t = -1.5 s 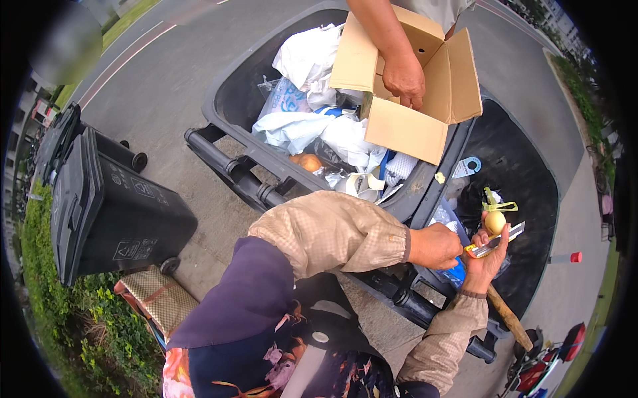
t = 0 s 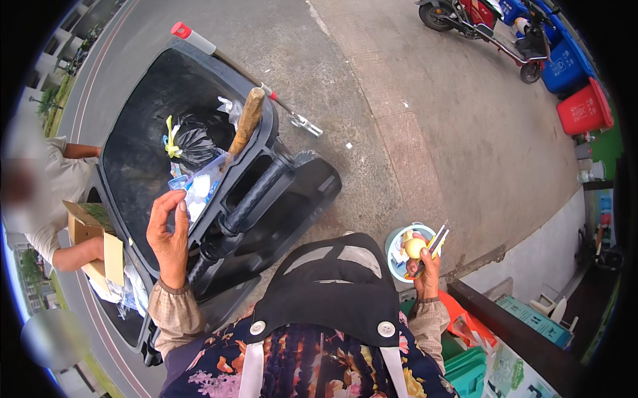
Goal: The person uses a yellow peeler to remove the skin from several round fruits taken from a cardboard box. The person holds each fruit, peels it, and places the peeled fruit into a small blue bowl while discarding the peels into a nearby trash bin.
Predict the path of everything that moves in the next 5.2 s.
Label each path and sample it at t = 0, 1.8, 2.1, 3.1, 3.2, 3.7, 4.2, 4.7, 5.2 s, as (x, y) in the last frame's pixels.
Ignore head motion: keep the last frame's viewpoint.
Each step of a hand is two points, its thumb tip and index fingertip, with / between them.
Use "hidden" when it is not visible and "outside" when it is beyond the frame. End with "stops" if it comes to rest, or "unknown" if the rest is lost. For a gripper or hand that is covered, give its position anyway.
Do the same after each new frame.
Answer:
peeled round yellow fruit: (415, 247) (402, 350) (397, 369) (410, 388) (409, 389) (407, 393) (413, 366) (447, 277) (426, 229)
yellow and black peeling knife: (435, 244) (406, 360) (398, 379) outside outside outside (411, 377) (443, 324) (437, 339)
metal mop with red-tipped handle: (249, 79) hidden (545, 303) (517, 347) (516, 346) (522, 337) (507, 345) (507, 345) (459, 330)
right hand: (422, 248)/(415, 234) (403, 352)/(407, 347) (397, 372)/(403, 368) (412, 391)/(410, 389) (411, 392)/(409, 389) (406, 397)/(404, 395) (413, 368)/(417, 365) (436, 321)/(444, 321) (435, 330)/(447, 344)

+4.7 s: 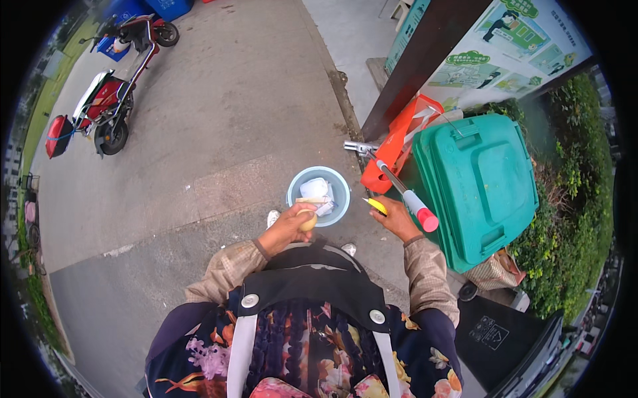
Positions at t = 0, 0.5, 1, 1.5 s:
peeled round yellow fruit: (306, 220) (258, 238) (202, 209) (207, 154)
yellow and black peeling knife: (377, 206) (399, 206) (378, 155) (361, 74)
metal mop with red-tipped handle: (393, 179) (389, 186) (358, 141) (360, 66)
left hand: (310, 214)/(316, 211) (260, 218)/(262, 226) (201, 193)/(205, 200) (208, 140)/(210, 147)
right hand: (370, 217)/(373, 203) (389, 207)/(408, 192) (369, 159)/(380, 140) (353, 82)/(362, 69)

